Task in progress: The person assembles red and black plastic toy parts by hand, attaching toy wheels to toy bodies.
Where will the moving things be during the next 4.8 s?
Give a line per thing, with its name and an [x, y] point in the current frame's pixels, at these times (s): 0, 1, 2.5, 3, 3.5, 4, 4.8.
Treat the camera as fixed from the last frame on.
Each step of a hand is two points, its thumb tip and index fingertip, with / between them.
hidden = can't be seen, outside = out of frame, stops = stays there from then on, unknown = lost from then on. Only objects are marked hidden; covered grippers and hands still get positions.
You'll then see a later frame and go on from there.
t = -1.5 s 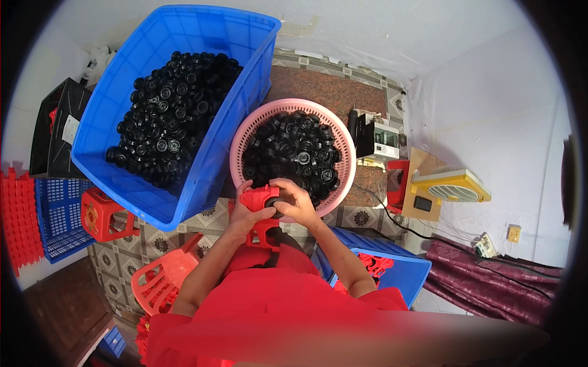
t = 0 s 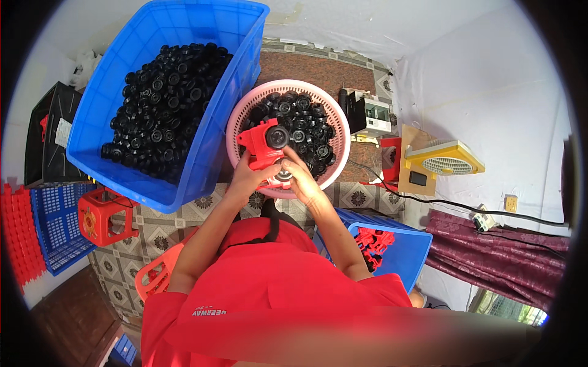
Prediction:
red and black toy car body: [266, 152] [253, 210] [262, 181] [254, 177] [266, 153] [254, 142] hidden
black toy wheel: hidden hidden [273, 175] [259, 162] [273, 137] [269, 126] hidden
left hand: [278, 168]/[263, 145] [223, 187]/[261, 175] [272, 186]/[251, 149] [260, 167]/[243, 155] [274, 142]/[246, 129] [278, 169]/[209, 120] [62, 104]/[67, 90]
right hand: [284, 161]/[278, 144] [306, 117]/[311, 114] [268, 175]/[274, 146] [279, 117]/[284, 107] [288, 166]/[287, 155] [283, 168]/[280, 130] [278, 205]/[278, 198]

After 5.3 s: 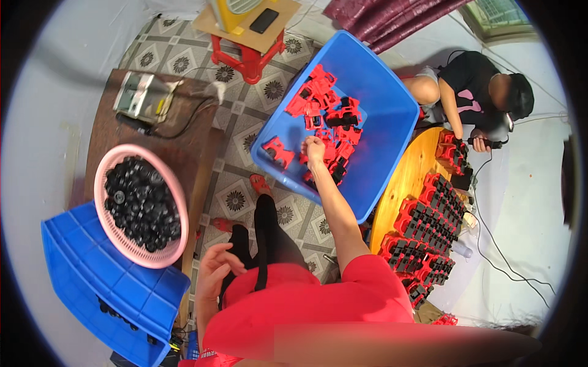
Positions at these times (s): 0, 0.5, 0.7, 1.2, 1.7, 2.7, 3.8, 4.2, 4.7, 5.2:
red and black toy car body: [301, 103] [300, 102] [309, 106] [259, 254] [172, 293] [156, 271] [131, 261] [137, 257] [135, 257] [138, 272]
black toy wheel: hidden hidden hidden hidden hidden [156, 253] [120, 245] [126, 239] [122, 238] [133, 254]
black toy wheel: hidden hidden hidden hidden hidden hidden [139, 252] [145, 254] [146, 245] [159, 260]
left hand: [230, 268]/[231, 245] [262, 224]/[257, 210] [269, 222]/[262, 206] [277, 260]/[253, 191] [166, 289]/[156, 265] [158, 259]/[148, 250] [120, 252]/[119, 250] [124, 249]/[123, 248] [129, 255]/[127, 248] [152, 268]/[127, 265]
right hand: [306, 136]/[305, 136] [288, 107]/[313, 107] [308, 113]/[316, 111] [268, 234]/[242, 217] [166, 174]/[163, 161] [153, 253]/[140, 239] [137, 249]/[131, 244] [143, 251]/[139, 246] [139, 247]/[133, 232] [153, 261]/[136, 245]

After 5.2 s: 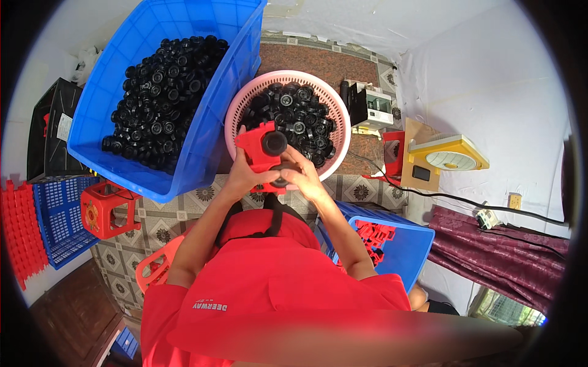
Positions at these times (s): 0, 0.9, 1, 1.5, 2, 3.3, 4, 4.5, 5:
red and black toy car body: [263, 156] [254, 167] [257, 165] [258, 180] [260, 178] [281, 128] [273, 110] [88, 136] hidden
black toy wheel: hidden [298, 123] [284, 142] [274, 169] [270, 165] [287, 109] [288, 93] [78, 116] hidden
black toy wheel: hidden hidden hidden hidden hidden [300, 138] [302, 132] [108, 120] hidden
left hand: [275, 173]/[244, 129] [250, 147]/[241, 143] [256, 146]/[245, 141] [265, 167]/[248, 149] [266, 169]/[242, 152] [288, 112]/[272, 103] [300, 137]/[229, 98] [98, 137]/[81, 129] [62, 109]/[66, 96]
right hand: [283, 173]/[278, 144] [304, 119]/[299, 114] [293, 135]/[287, 128] [271, 169]/[272, 146] [282, 120]/[280, 109] [313, 148]/[308, 141] [298, 128]/[296, 90] [211, 137]/[204, 100] [268, 202]/[272, 195]

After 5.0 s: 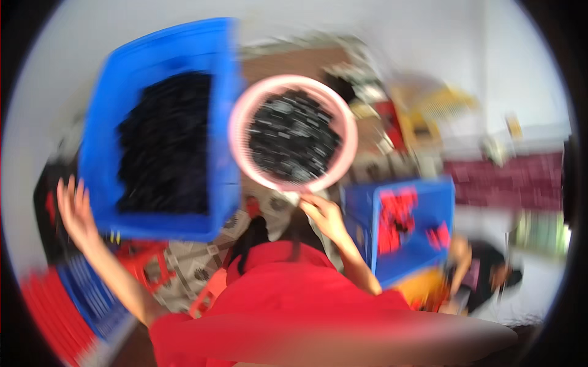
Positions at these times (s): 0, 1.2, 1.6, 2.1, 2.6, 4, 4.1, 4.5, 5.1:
red and black toy car body: hidden [382, 206] [396, 199] [295, 217] [276, 201] [273, 180] [270, 170] [275, 154] [282, 153]
black toy wheel: hidden hidden hidden hidden hidden [273, 160] [270, 152] [279, 134] [284, 134]
black toy wheel: hidden hidden hidden hidden hidden hidden [284, 104] [295, 159] [300, 159]
left hand: [64, 194]/[63, 180] [373, 239]/[371, 232] [397, 209]/[393, 195] [280, 210]/[294, 195] [274, 190]/[268, 176] [275, 166]/[256, 162] [270, 156]/[246, 154] [279, 140]/[248, 136] [298, 161]/[265, 143]
right hand: [303, 205]/[303, 198] [381, 211]/[381, 214] [389, 220]/[408, 213] [317, 149]/[316, 139] [312, 134]/[318, 125] [280, 109]/[280, 103] [284, 108]/[287, 97] [296, 157]/[296, 149] [302, 158]/[294, 143]

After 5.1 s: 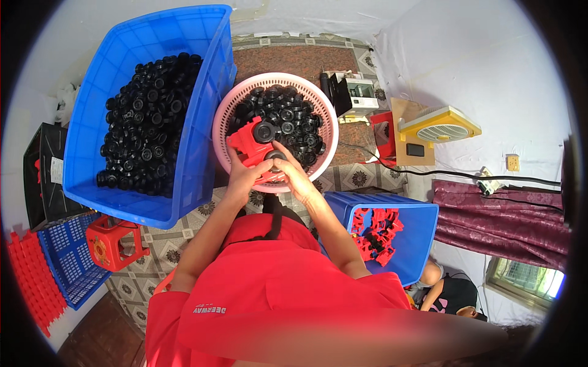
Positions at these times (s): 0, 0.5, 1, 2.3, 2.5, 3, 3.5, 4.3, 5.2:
red and black toy car body: [257, 151] [252, 186] [248, 173] [250, 182] [244, 164] [246, 148] [254, 150] [31, 200] hidden
black toy wheel: hidden hidden hidden [260, 168] [253, 147] [254, 130] [263, 137] hidden hidden
left hand: [271, 162]/[243, 138] [198, 156]/[240, 144] [233, 163]/[235, 148] [254, 170]/[238, 157] [249, 150]/[233, 142] [249, 135]/[228, 127] [270, 169]/[249, 136] [24, 211]/[29, 194] [319, 242]/[321, 238]
right hand: [277, 160]/[273, 143] [282, 202]/[263, 170] [290, 118]/[290, 112] [267, 153]/[260, 150] [289, 128]/[285, 118] [268, 157]/[272, 150] [274, 166]/[278, 137] [251, 163]/[248, 153] [361, 231]/[367, 230]

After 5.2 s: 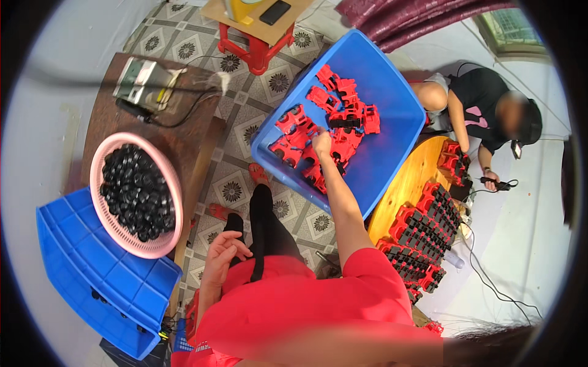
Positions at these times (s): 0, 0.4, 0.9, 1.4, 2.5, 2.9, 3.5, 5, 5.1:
red and black toy car body: [301, 136] [303, 136] [315, 135] [174, 249] [152, 251] [161, 252] [148, 255] [163, 288] [179, 291]
black toy wheel: hidden hidden hidden hidden [133, 248] [148, 242] [130, 249] hidden hidden
left hand: [233, 248]/[238, 234] [257, 224]/[257, 215] [278, 208]/[277, 192] [151, 268]/[158, 241] [141, 251]/[131, 250] [149, 249]/[140, 245] [130, 255]/[130, 247] [129, 289]/[139, 250] [144, 291]/[146, 252]
right hand: [313, 134]/[318, 126] [302, 132]/[317, 121] [318, 143]/[347, 125] [200, 248]/[189, 239] [132, 245]/[126, 239] [145, 239]/[132, 223] [149, 193]/[137, 197] [173, 277]/[147, 293] [157, 273]/[135, 280]

